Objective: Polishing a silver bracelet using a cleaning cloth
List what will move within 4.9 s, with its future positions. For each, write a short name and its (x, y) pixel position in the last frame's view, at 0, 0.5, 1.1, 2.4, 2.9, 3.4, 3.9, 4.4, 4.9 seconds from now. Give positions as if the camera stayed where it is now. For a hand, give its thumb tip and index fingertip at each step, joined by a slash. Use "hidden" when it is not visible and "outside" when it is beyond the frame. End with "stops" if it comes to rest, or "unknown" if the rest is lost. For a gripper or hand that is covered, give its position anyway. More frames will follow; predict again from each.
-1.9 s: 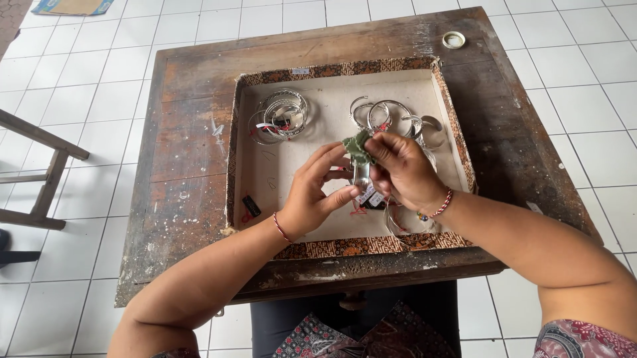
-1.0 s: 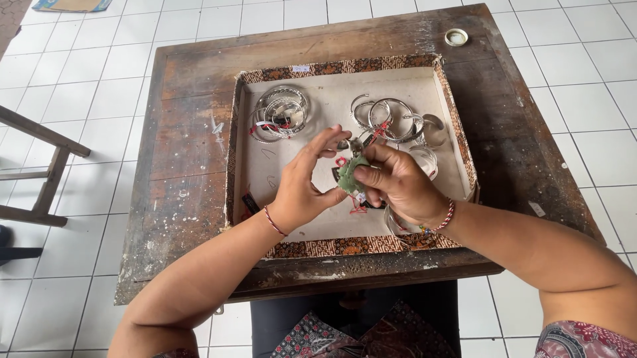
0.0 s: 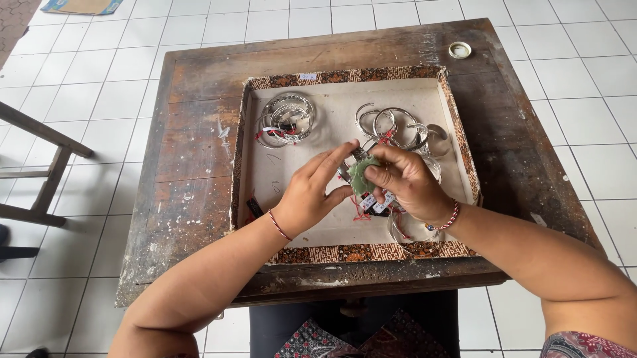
green polishing cloth: (362, 176) (362, 177) (362, 174) (370, 154) (372, 155) (370, 153) (365, 158) stops
left hand: (357, 187)/(353, 143) (354, 180)/(364, 148) (351, 179)/(344, 129) (348, 169)/(353, 152) (353, 176)/(351, 168) (352, 175)/(351, 168) (344, 167)/(341, 159) (364, 196)/(356, 139) (367, 200)/(356, 143)
right hand: (368, 166)/(361, 172) (366, 170)/(362, 175) (363, 162)/(363, 171) (374, 149)/(372, 140) (378, 144)/(377, 127) (379, 145)/(379, 136) (371, 153)/(369, 137) (369, 153)/(361, 145) (371, 152)/(361, 148)

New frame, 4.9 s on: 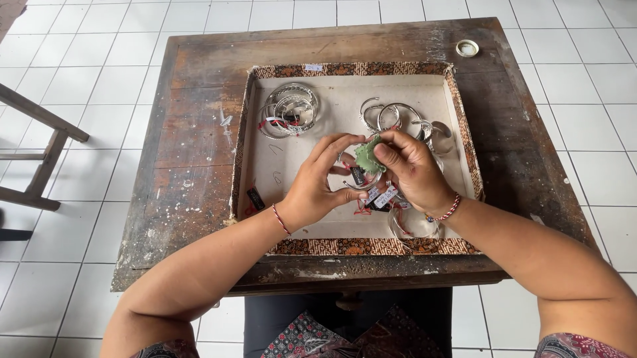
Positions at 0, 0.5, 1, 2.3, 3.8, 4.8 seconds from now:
silver cuff bracelet: (356, 169) (368, 179) (371, 188) (373, 194) (367, 174) (360, 158)
green polishing cloth: (368, 156) (367, 164) (372, 167) (370, 174) (371, 161) (364, 177)
left hand: (370, 195)/(362, 138) (372, 205)/(364, 141) (373, 216)/(371, 154) (373, 221)/(367, 167) (364, 200)/(360, 142) (365, 183)/(357, 138)
right hand: (376, 148)/(366, 143) (374, 154)/(380, 152) (366, 163)/(379, 161) (365, 169)/(379, 169) (378, 148)/(381, 152) (369, 172)/(373, 175)

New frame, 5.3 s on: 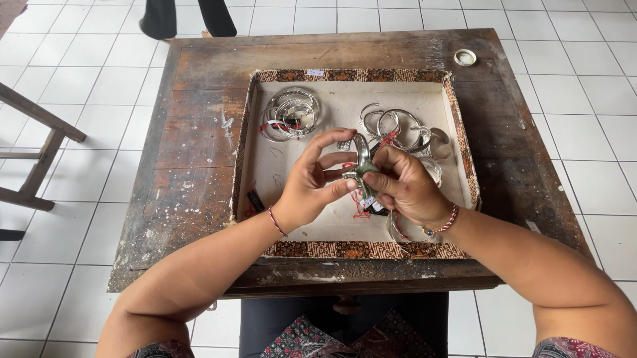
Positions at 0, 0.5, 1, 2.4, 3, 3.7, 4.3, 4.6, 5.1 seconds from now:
silver cuff bracelet: (360, 161) (359, 188) (368, 197) (364, 191) (367, 196) (366, 177) (364, 191) (367, 188) (369, 178)
green polishing cloth: (366, 178) (372, 168) (371, 174) (357, 175) (367, 177) (353, 182) (368, 173) (359, 179) (355, 185)
left hand: (359, 183)/(349, 137) (345, 181)/(363, 151) (359, 193)/(375, 167) (369, 208)/(362, 153) (370, 223)/(365, 164) (370, 205)/(363, 158) (361, 198)/(369, 167) (371, 213)/(369, 163) (370, 203)/(370, 164)
right hand: (365, 174)/(374, 173) (373, 162)/(383, 157) (372, 173)/(383, 165) (363, 170)/(372, 171) (369, 170)/(382, 169) (357, 183)/(365, 183) (369, 172)/(378, 171) (366, 166)/(374, 161) (357, 185)/(362, 181)

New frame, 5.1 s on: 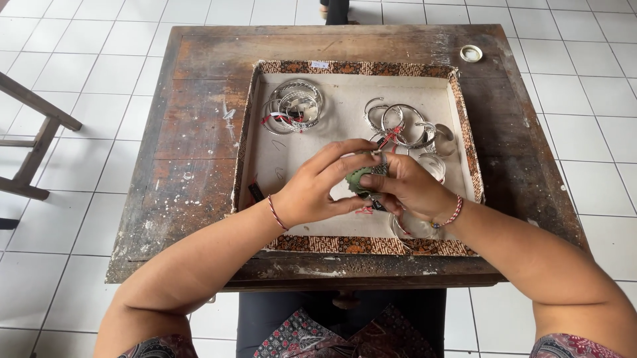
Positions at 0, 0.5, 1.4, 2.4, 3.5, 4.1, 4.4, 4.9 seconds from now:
silver cuff bracelet: (377, 173) (370, 188) (374, 170) (373, 185) (372, 189) (378, 170) (365, 160) (364, 167)
green polishing cloth: (360, 180) (372, 168) (356, 181) (363, 177) (373, 169) (359, 175) (372, 160) (369, 165)
left hand: (377, 198)/(379, 159) (369, 201)/(373, 155) (376, 201)/(375, 153) (383, 211)/(381, 159) (370, 201)/(371, 162) (379, 201)/(375, 150) (371, 187)/(362, 122) (374, 201)/(366, 141)
right hand: (362, 180)/(367, 176) (373, 167)/(386, 158) (363, 183)/(362, 175) (374, 162)/(379, 155) (374, 168)/(381, 159) (366, 176)/(365, 172) (379, 156)/(386, 168) (378, 160)/(381, 181)

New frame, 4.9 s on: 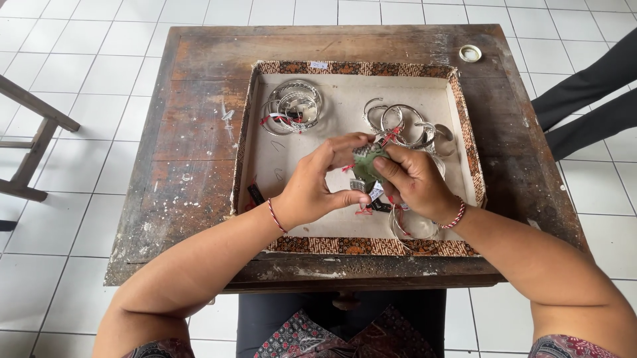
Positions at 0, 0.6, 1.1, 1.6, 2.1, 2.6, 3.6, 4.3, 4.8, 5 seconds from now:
silver cuff bracelet: (362, 167) (368, 190) (373, 172) (368, 188) (374, 177) (369, 183) (376, 178) (369, 190) (380, 182) (376, 175)
green polishing cloth: (367, 165) (373, 172) (357, 182) (371, 169) (357, 180) (361, 175) (359, 177) (372, 170) (360, 186) (357, 179)
left hand: (373, 201)/(364, 141) (366, 187)/(377, 164) (376, 200)/(379, 163) (362, 183)/(371, 161) (379, 208)/(378, 164) (378, 210)/(375, 157) (374, 206)/(381, 177) (360, 183)/(369, 165) (378, 207)/(383, 172) (378, 205)/(375, 157)
right hand: (377, 160)/(380, 181) (373, 169)/(382, 169) (361, 177)/(367, 181) (373, 167)/(380, 165) (366, 173)/(373, 172) (368, 168)/(379, 170) (358, 180)/(368, 185) (370, 170)/(379, 164) (360, 175)/(370, 176) (365, 173)/(372, 167)

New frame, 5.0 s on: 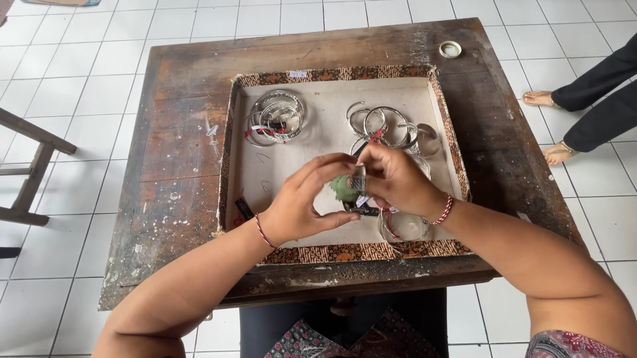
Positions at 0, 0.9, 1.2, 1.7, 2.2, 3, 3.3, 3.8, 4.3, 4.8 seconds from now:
silver cuff bracelet: (357, 184) (359, 187) (361, 189) (351, 187) (355, 195) (354, 189) (352, 198) (353, 195) (354, 185) (352, 203)
green polishing cloth: (342, 187) (346, 184) (344, 187) (348, 178) (349, 179) (349, 183) (353, 179) (349, 178) (340, 196) (355, 184)
left hand: (363, 213)/(355, 166) (361, 214)/(359, 178) (353, 209)/(362, 192) (356, 211)/(349, 161) (358, 220)/(351, 165) (360, 220)/(355, 169) (345, 202)/(348, 171) (356, 218)/(348, 167) (360, 217)/(351, 176) (348, 208)/(353, 175)
right hand: (350, 181)/(357, 174) (352, 178)/(355, 164) (341, 193)/(345, 185) (358, 174)/(365, 164) (359, 172)/(370, 167) (358, 175)/(362, 163) (359, 176)/(363, 166) (358, 171)/(366, 166) (344, 192)/(347, 185) (361, 179)/(367, 174)

